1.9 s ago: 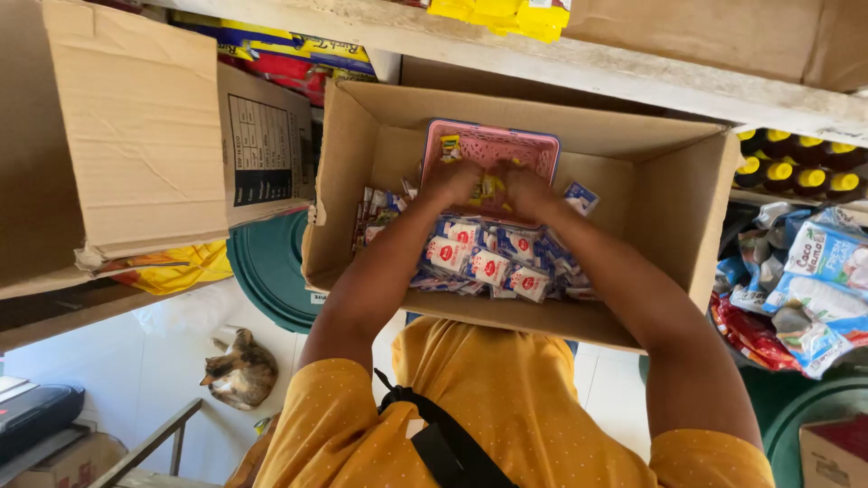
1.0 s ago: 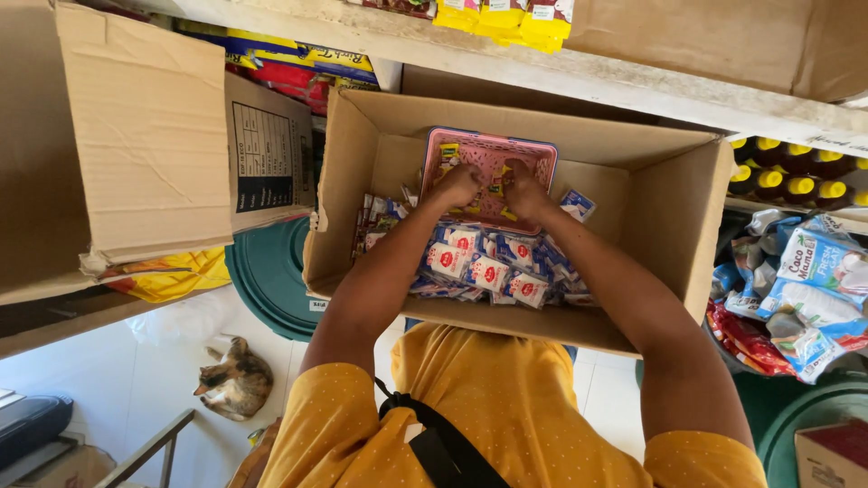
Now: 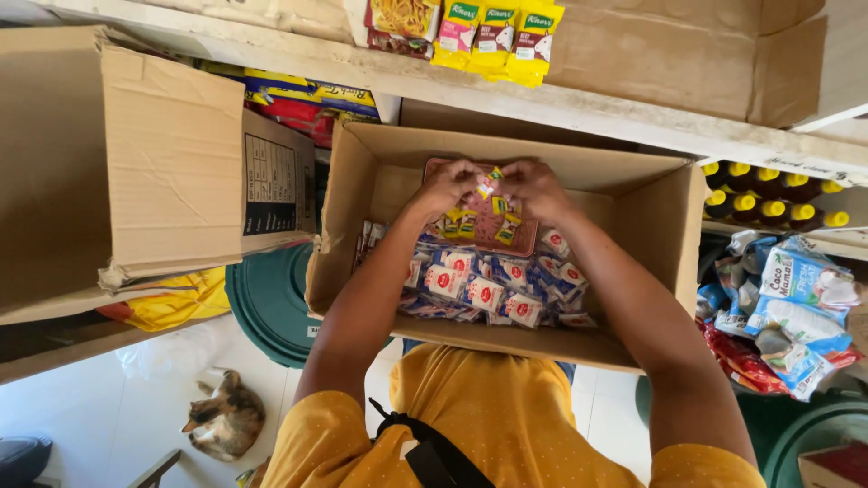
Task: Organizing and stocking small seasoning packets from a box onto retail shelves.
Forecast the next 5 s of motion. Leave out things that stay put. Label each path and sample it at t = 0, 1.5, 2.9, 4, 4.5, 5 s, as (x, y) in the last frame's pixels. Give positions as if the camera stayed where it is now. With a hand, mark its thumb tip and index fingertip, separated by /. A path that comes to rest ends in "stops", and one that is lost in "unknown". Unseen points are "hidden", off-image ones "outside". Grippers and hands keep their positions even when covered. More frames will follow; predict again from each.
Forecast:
small yellow Knorr cube packet: (488, 183) (506, 166) (513, 166) outside outside outside
left hand: (483, 180)/(484, 180) (495, 177)/(492, 177) (496, 173)/(498, 181) outside outside outside
right hand: (495, 184)/(502, 176) (517, 160)/(514, 168) (531, 147)/(527, 161) outside outside outside

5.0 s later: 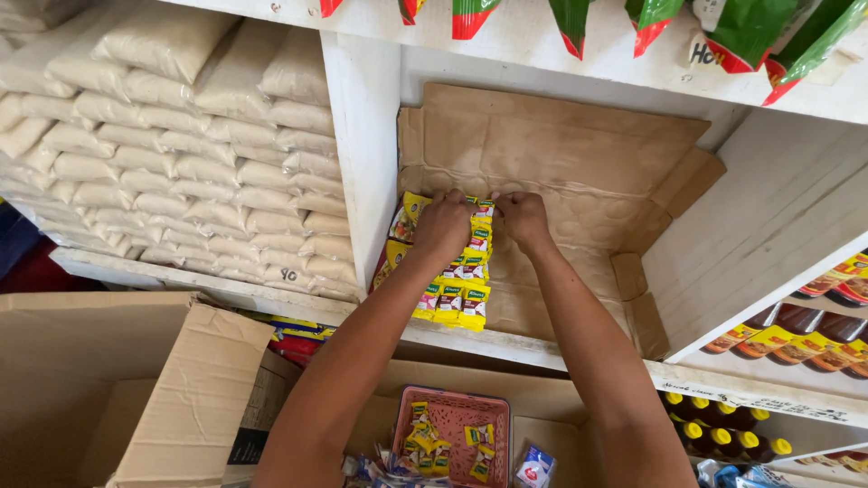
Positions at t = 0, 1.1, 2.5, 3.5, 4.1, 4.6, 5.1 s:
small yellow Knorr cube packet: (483, 210) (471, 225) stops
left hand: (463, 224)/(476, 211) (445, 443)/(445, 439) (419, 425)/(422, 414) (464, 468)/(465, 466) (453, 487)/(450, 475) (450, 472)/(455, 466) (453, 475)/(462, 462)
right hand: (493, 195)/(495, 212) (476, 467)/(495, 472) (490, 460)/(499, 450) stops

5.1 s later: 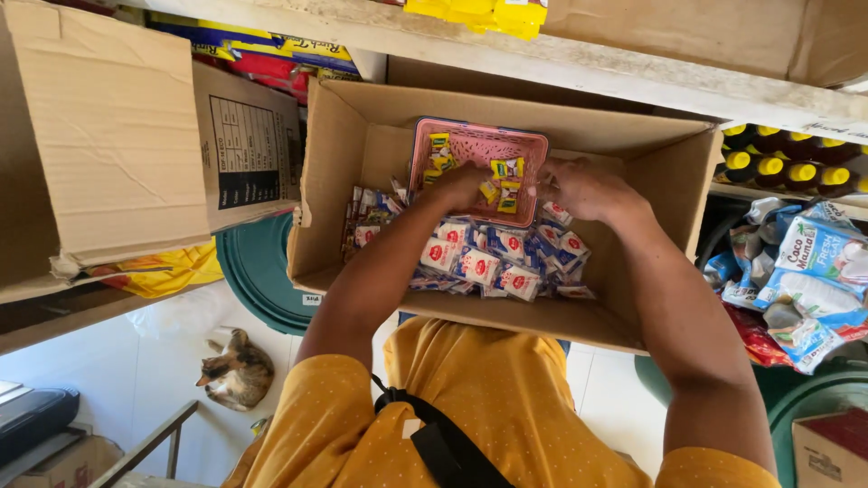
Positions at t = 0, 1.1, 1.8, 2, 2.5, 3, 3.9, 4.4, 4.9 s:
small yellow Knorr cube packet: hidden hidden (480, 174) (483, 167) (480, 167) (479, 170) outside outside outside
left hand: (481, 195)/(491, 182) (464, 170)/(462, 167) (465, 188)/(464, 186) (462, 197)/(464, 193) (477, 186)/(478, 185) (480, 161)/(474, 153) outside/(455, 20) outside outside
right hand: (529, 191)/(539, 180) (532, 197)/(544, 187) (498, 181)/(490, 171) (501, 171)/(496, 167) (487, 185)/(488, 176) (484, 150)/(485, 158) outside outside outside

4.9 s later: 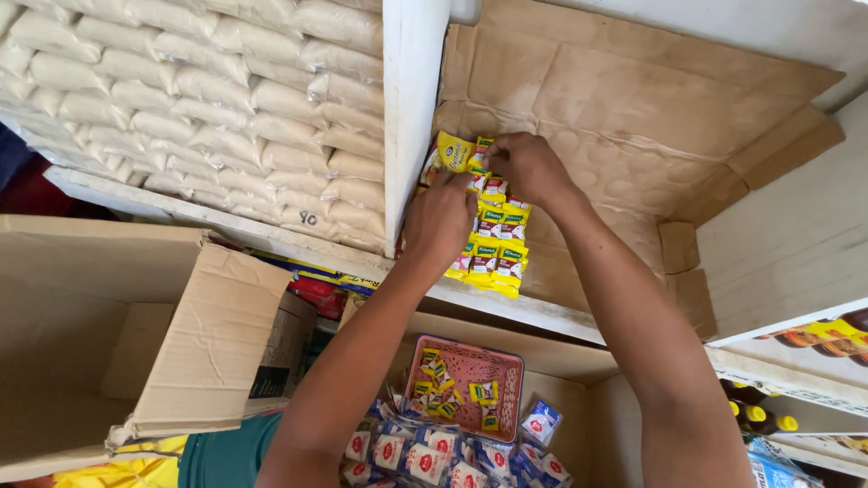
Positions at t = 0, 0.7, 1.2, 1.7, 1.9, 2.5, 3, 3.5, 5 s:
left hand: (472, 194)/(468, 176) (477, 195)/(472, 177) (482, 231)/(474, 208) (476, 288)/(470, 268) (455, 353)/(443, 349) (440, 354)/(435, 350) (443, 362)/(439, 350) (446, 407)/(446, 402) (375, 350)/(371, 345)
right hand: (488, 166)/(492, 161) (529, 202)/(528, 199) (510, 298)/(510, 253) (540, 322)/(554, 281) (504, 418)/(500, 405) (460, 404)/(473, 381) (465, 397)/(465, 388) (535, 414)/(524, 393) (518, 457)/(510, 446)

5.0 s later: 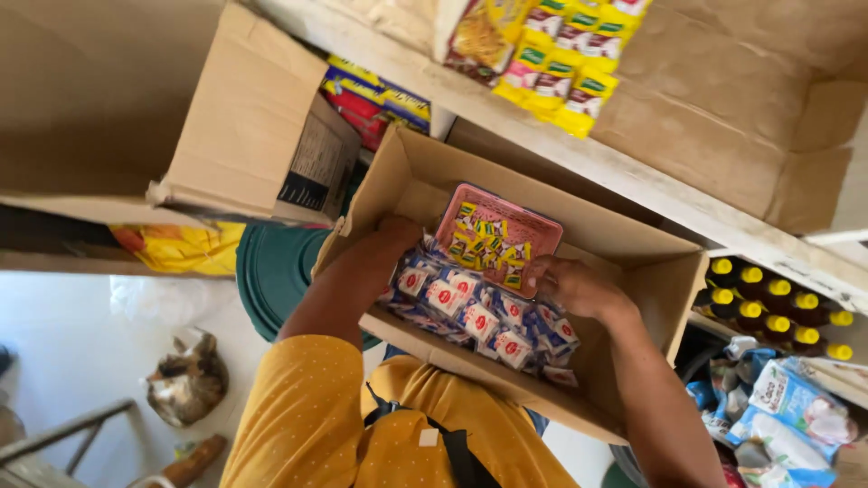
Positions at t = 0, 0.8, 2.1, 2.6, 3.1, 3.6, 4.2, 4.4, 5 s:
yellow oyster sauce sachet with noodle picture: hidden hidden (419, 203) (423, 197) (513, 229) (515, 238) (538, 20) outside outside
left hand: (413, 175)/(410, 170) (407, 199)/(411, 195) (416, 170)/(418, 162) (417, 190)/(413, 188) (515, 201)/(502, 211) (510, 256)/(490, 260) (492, 61)/(498, 50) outside outside
right hand: (534, 283)/(528, 275) (538, 265)/(536, 244) (422, 204)/(417, 197) (490, 217)/(493, 197) (527, 190)/(520, 211) (536, 195)/(531, 219) outside outside outside

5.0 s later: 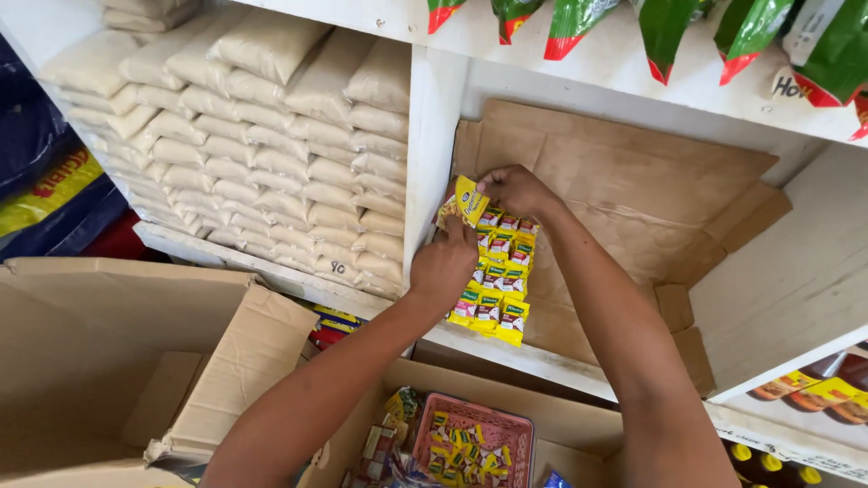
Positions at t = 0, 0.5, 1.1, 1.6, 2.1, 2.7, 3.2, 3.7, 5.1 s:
yellow oyster sauce sachet with noodle picture: (462, 205) (464, 205) (460, 207) (459, 211) (442, 235) stops
yellow sauce sachet with green vegetable picture: (401, 405) (401, 405) (401, 405) (401, 405) (401, 405) (392, 401) (402, 399) (402, 401) (449, 426)
left hand: (460, 244)/(458, 235) (462, 241)/(459, 235) (460, 246)/(458, 239) (459, 248)/(457, 247) (445, 443)/(445, 431) (386, 421)/(386, 419) (390, 411)/(385, 388) (395, 414)/(396, 401) (423, 443)/(421, 455)
right hand: (478, 188)/(478, 194) (482, 194)/(478, 191) (477, 198)/(476, 198) (472, 207)/(466, 195) (461, 417)/(460, 412) (406, 418)/(402, 411) (415, 394)/(409, 385) (413, 401)/(404, 389) (483, 407)/(477, 407)

